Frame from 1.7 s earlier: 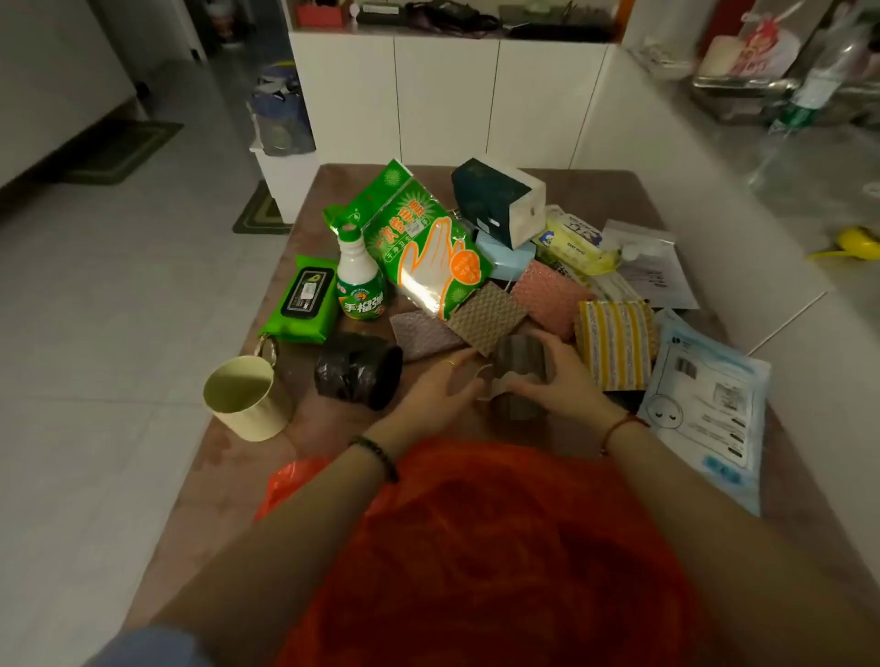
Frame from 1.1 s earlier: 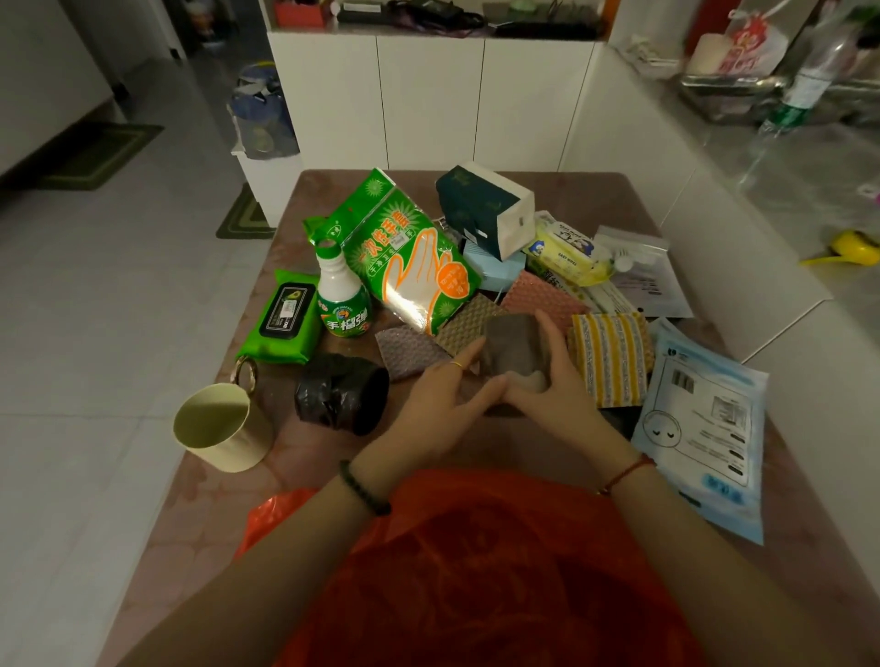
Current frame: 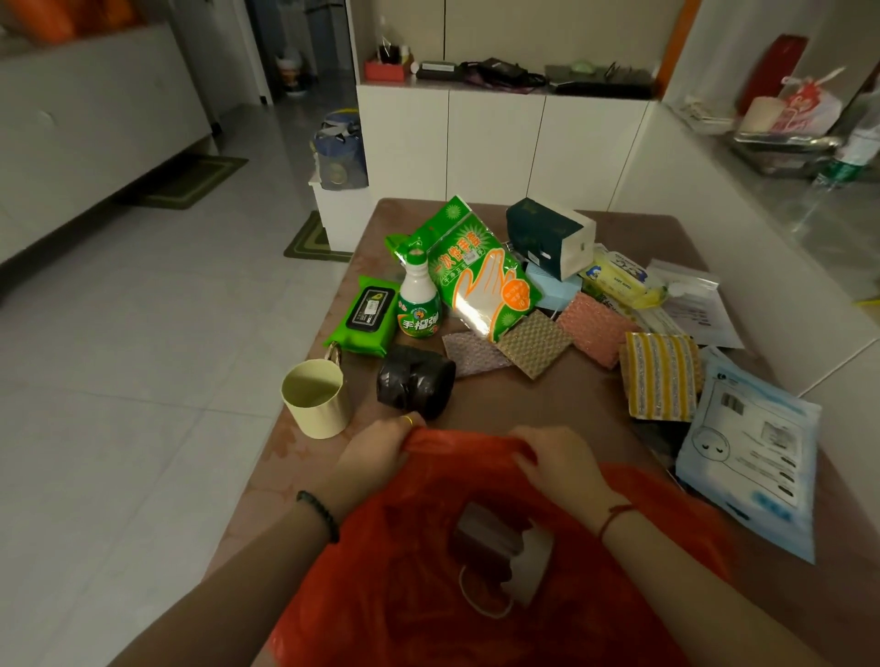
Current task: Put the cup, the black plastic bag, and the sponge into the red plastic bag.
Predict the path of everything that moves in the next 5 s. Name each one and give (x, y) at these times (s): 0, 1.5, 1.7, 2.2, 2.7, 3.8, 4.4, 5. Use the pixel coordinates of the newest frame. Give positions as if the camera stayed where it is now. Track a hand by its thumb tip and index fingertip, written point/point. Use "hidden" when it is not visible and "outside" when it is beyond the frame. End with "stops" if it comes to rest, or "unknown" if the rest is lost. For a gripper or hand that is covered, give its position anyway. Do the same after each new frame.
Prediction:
red plastic bag: (488, 550) (487, 537) (480, 524) (404, 510) (404, 510) (488, 526) (488, 430) (488, 352)
roll of black plastic bags: (415, 382) (415, 509) (425, 479) (421, 466) stops
cream cup with ring handle: (315, 397) (315, 397) (315, 397) (315, 394) (328, 365) (393, 529) stops
left hand: (406, 442)/(425, 427) (381, 450)/(371, 448) (381, 433)/(375, 433) (321, 388)/(292, 356) (347, 366)/(304, 331) (367, 396)/(368, 415) (403, 336)/(394, 355) (470, 350)/(452, 326)
right hand: (510, 451)/(502, 431) (424, 524)/(386, 452) (421, 487)/(397, 439) (336, 406)/(334, 338) (325, 393)/(326, 325) (438, 481)/(416, 428) (490, 352)/(496, 366) (527, 346)/(543, 350)

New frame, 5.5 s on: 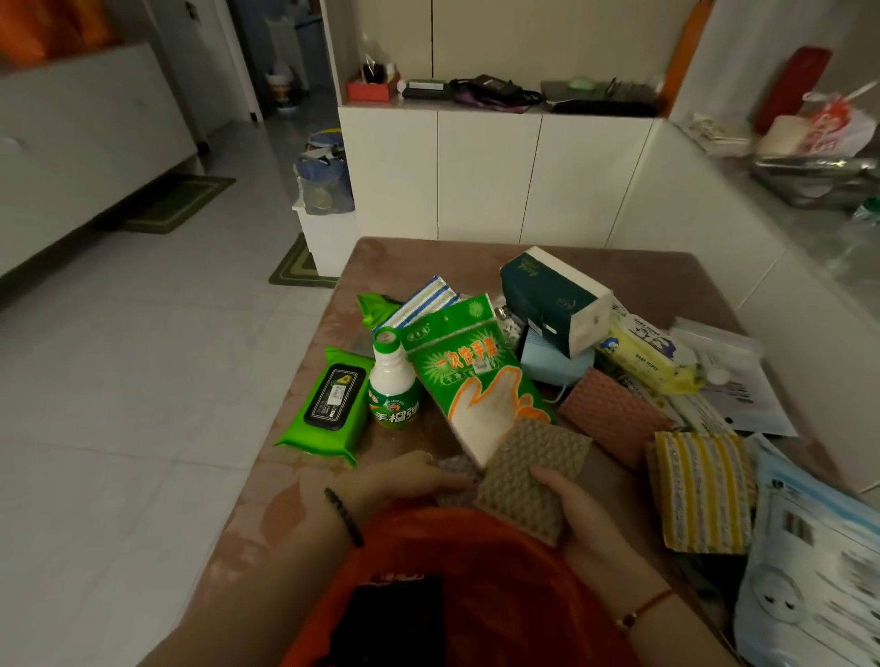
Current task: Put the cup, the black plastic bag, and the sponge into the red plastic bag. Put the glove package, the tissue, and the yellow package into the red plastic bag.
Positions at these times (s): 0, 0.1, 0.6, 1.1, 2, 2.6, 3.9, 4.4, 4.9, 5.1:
red plastic bag: (461, 591) (461, 591) outside outside outside (458, 580) (458, 580) (458, 580) outside (481, 665)
tan woven sponge: (532, 477) (524, 478) (651, 474) outside outside outside outside outside hidden hidden
lilac woven sponge: (459, 480) (457, 479) (545, 477) (493, 633) (523, 631) (523, 631) (523, 631) (523, 631) hidden hidden
green disposable glove package: (476, 381) (476, 381) (476, 381) (476, 381) (476, 381) (493, 436) (339, 393) (444, 447) outside (529, 620)
blue-striped silver sponge: (419, 305) (419, 305) (419, 305) (419, 305) (419, 305) (419, 305) (472, 274) (471, 464) (503, 556) (514, 589)
left hand: (467, 474)/(451, 484) (465, 476)/(454, 493) (478, 598)/(475, 523) (471, 547)/(473, 525) (244, 587)/(245, 571) (422, 443)/(413, 430) (332, 395)/(337, 380) (448, 476)/(445, 427) (414, 538)/(411, 540) (452, 538)/(448, 548)
right hand: (519, 473)/(510, 467) (506, 473)/(500, 469) (596, 485)/(630, 440) outside/(488, 580) (563, 600)/(552, 543) (497, 457)/(526, 415) (464, 277)/(478, 267) (465, 464)/(495, 379) outside outside/(498, 632)

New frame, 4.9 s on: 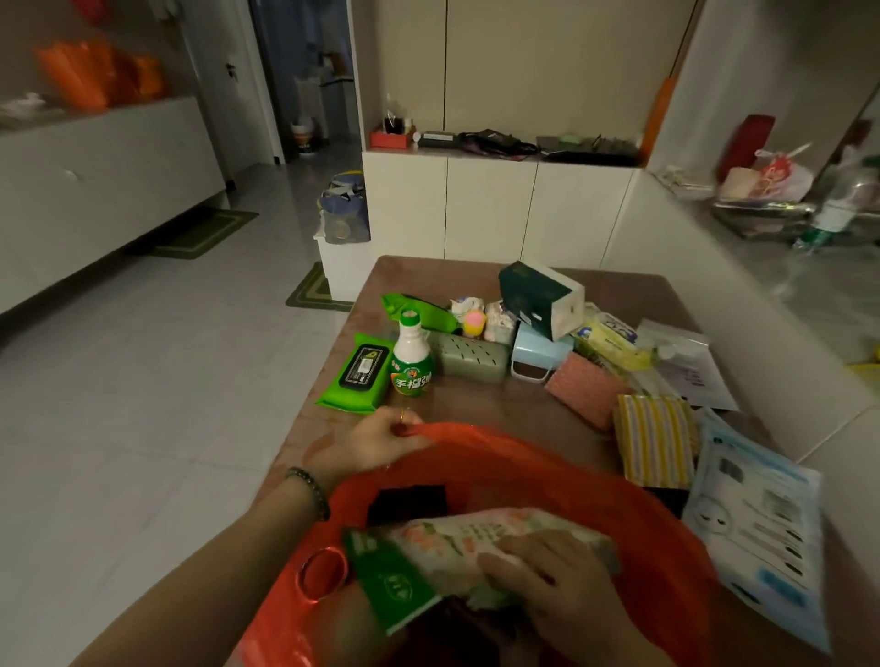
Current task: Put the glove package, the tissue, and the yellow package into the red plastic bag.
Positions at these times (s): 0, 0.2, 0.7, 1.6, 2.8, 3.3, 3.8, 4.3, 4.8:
red plastic bag: (488, 550) (479, 539) (489, 542) (510, 518) (510, 518) (510, 518) (510, 518) (451, 593) (496, 561)
green disposable glove package: (474, 557) (515, 501) stops
blue-striped silver sponge: (496, 452) (505, 482) (528, 555) stops
light blue flat package: (756, 520) (756, 520) (741, 516) (684, 413) (563, 388) (537, 383) (515, 406) (540, 465) (534, 588)
yellow-striped sponge: (655, 441) (655, 441) (655, 441) hidden (540, 402) (509, 402) (483, 447) (484, 496) (478, 552)
orange woven sponge: hidden hidden hidden hidden (642, 434) (684, 409) (493, 416) (498, 461) (519, 539)
left hand: (432, 441)/(430, 442) (460, 436)/(458, 439) (485, 419)/(483, 422) (714, 424)/(702, 423) (577, 377)/(566, 374) (536, 374)/(536, 368) (539, 424)/(509, 394) (536, 496)/(514, 448) (573, 547)/(579, 537)
right hand: (507, 562)/(475, 539) (520, 543)/(492, 511) (714, 480)/(762, 474) (760, 463)/(767, 445) (659, 392)/(664, 384) (697, 381)/(703, 382) (631, 417)/(621, 395) (684, 537)/(676, 538) (715, 511)/(695, 490)

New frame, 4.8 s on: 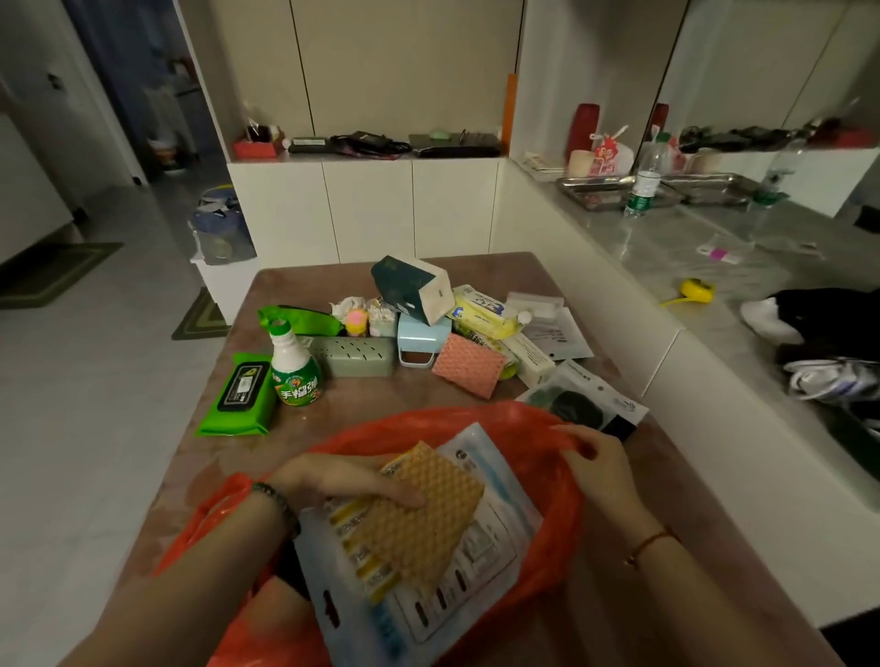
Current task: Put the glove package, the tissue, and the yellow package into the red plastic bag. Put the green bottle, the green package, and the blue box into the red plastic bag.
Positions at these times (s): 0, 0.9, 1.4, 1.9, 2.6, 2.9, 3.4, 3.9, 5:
red plastic bag: (385, 536) (390, 532) (404, 517) (429, 498) (409, 560) (395, 529) (390, 527) (406, 529) (406, 529)
light blue flat package: (419, 550) (478, 494) (480, 460) stops
yellow-striped sponge: (385, 536) (450, 542) (483, 569) (483, 569) (483, 569) hidden hidden hidden hidden
orange woven sponge: (419, 513) (498, 531) (519, 561) (519, 561) (519, 561) hidden hidden hidden hidden
packaged eye masks: (583, 406) (583, 406) (576, 404) (588, 419) (479, 400) (431, 536) (430, 548) stops
white and green bottle: (293, 364) (293, 364) (293, 364) (293, 364) (293, 364) (293, 364) (293, 364) (293, 364) (360, 395)
left hand: (430, 500)/(445, 492) (492, 530)/(460, 460) (437, 404)/(427, 370) (443, 416)/(442, 414) (396, 443)/(397, 422) (357, 396)/(359, 405) (342, 409)/(336, 429) (292, 351)/(263, 341) (296, 451)/(291, 423)
right hand: (558, 441)/(542, 427) (557, 484)/(536, 456) (566, 421)/(605, 425) (576, 426)/(593, 438) (489, 389)/(495, 347) (426, 512)/(424, 466) (449, 423)/(444, 391) (329, 344)/(333, 306) (389, 365)/(395, 340)

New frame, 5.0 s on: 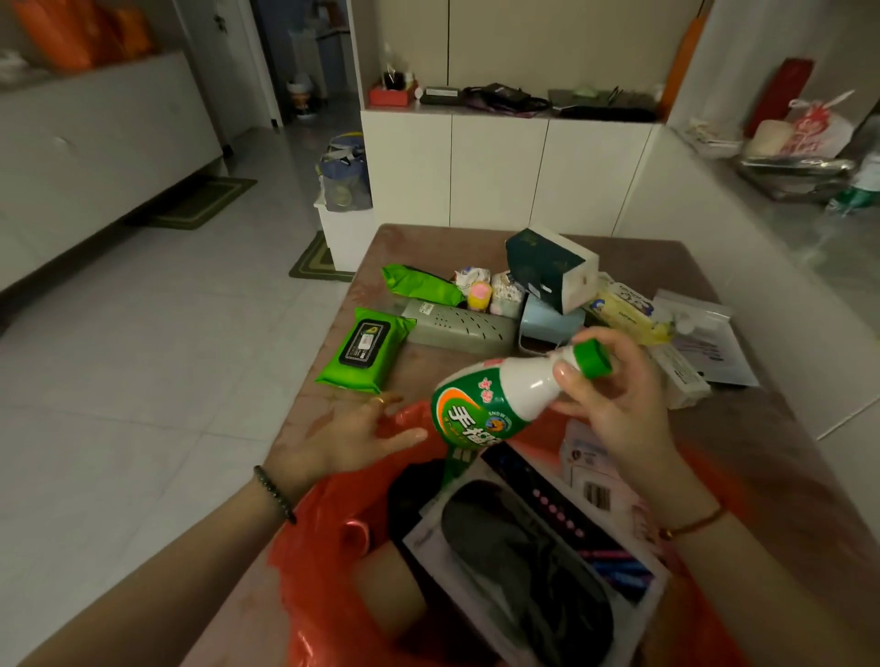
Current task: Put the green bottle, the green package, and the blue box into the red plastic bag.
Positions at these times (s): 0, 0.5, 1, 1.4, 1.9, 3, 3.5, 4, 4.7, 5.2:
red plastic bag: (509, 550) (509, 521) (508, 517) (498, 512) (498, 512) (498, 512) (498, 512) (498, 512) (499, 502) (489, 504)
white and green bottle: (509, 393) (387, 453) (385, 459) (376, 461) stops
green wet wipes pack: (366, 349) (366, 349) (366, 349) (368, 343) (370, 353) (368, 333) (381, 311) (443, 481) (405, 452) (405, 452)
green wet wipes pack: (422, 285) (422, 285) (422, 285) (422, 285) (422, 285) (401, 273) (491, 223) (543, 423) (489, 518) (496, 480)
left hand: (431, 438)/(415, 397) (385, 378)/(389, 398) (377, 397)/(380, 411) (346, 355)/(352, 365) (366, 343)/(347, 346) (358, 306)/(377, 315) (369, 279)/(402, 300) (473, 449)/(466, 456) (418, 369)/(412, 384) (412, 364)/(410, 385)
right hand: (553, 368)/(571, 343) (399, 428)/(414, 411) (436, 434)/(427, 429) (418, 324)/(419, 317) (356, 335)/(373, 351) (412, 277)/(407, 262) (524, 198)/(522, 175) (574, 418)/(551, 393) (457, 605)/(423, 491) (475, 436)/(462, 397)

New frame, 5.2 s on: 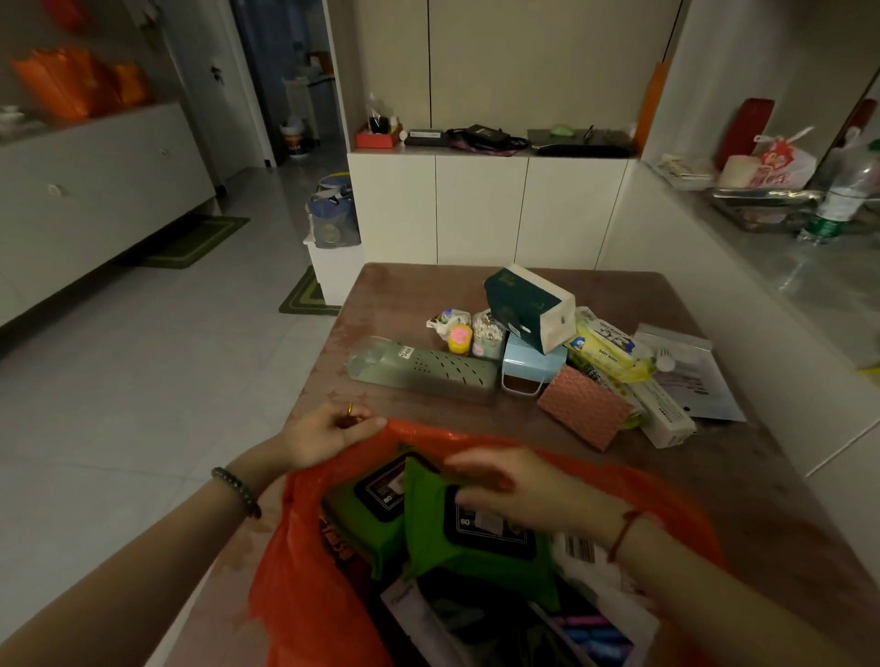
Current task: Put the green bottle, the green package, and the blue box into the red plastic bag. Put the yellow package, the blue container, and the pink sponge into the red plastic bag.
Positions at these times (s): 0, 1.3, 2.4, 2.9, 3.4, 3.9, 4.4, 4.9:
red plastic bag: (481, 550) (510, 590) (486, 541) (497, 517) (476, 511) stops
green wet wipes pack: (478, 536) hidden (490, 486) (490, 486) (490, 486) (490, 486) (490, 486) hidden
dark teal tissue pack: (529, 308) (463, 529) hidden hidden (393, 531) hidden hidden hidden
yellow baby wipes pack: (609, 345) (609, 345) (609, 345) (609, 345) (609, 345) (586, 334) (543, 290) (460, 305)
left hand: (385, 418)/(384, 440) (336, 514)/(331, 504) (292, 416)/(334, 426) (342, 380)/(373, 396) (398, 327)/(402, 314) (574, 323)/(562, 332) (580, 281)/(585, 300) (464, 296)/(471, 292)
right hand: (447, 498)/(437, 452) (490, 618)/(495, 494) (682, 511)/(672, 520) (707, 497)/(693, 490) (664, 370)/(683, 340) (599, 365)/(606, 325) (573, 312)/(568, 293) (519, 325)/(541, 290)

